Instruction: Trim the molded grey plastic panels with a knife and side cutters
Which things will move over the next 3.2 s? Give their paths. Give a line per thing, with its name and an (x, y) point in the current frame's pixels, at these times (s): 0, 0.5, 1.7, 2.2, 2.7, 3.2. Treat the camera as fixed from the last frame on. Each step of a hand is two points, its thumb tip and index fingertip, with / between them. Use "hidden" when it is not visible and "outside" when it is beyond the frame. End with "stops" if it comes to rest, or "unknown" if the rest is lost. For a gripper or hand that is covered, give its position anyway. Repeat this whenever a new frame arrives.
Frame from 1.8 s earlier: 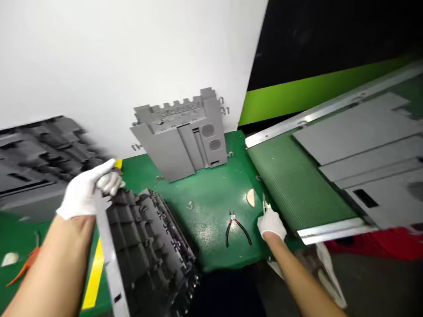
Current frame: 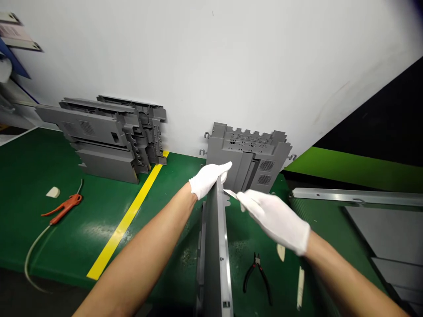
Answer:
slim metal utility knife: (238, 197) (225, 189) (229, 192) (230, 192) (230, 193) (228, 195)
right hand: (245, 198)/(244, 213) (227, 192)/(235, 194) (231, 194)/(244, 197) (231, 194)/(248, 199) (231, 196)/(249, 202) (229, 199)/(251, 207)

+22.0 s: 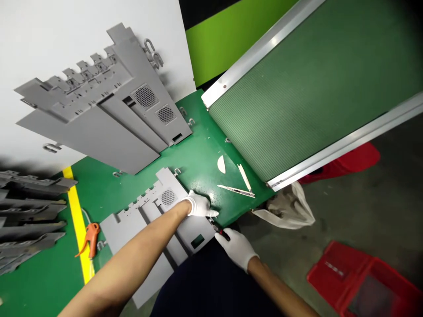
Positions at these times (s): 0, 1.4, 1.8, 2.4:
black and red side cutters: (220, 232) (217, 228) (234, 227) (229, 221)
left hand: (214, 200)/(205, 212) (222, 221)/(212, 219) (244, 209)/(232, 212) unknown
right hand: (218, 234)/(223, 239) (219, 236)/(220, 232) (235, 227)/(234, 242) (229, 218)/(230, 234)

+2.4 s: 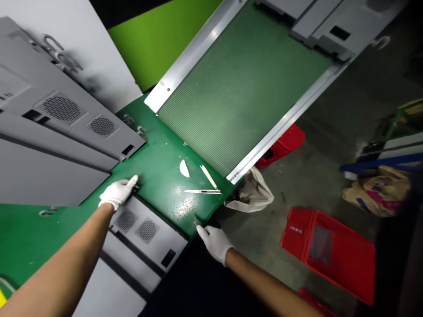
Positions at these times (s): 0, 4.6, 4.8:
black and red side cutters: (200, 228) (194, 220) (193, 217)
right hand: (200, 226)/(204, 241) (191, 221)/(202, 225) (189, 219)/(200, 223)

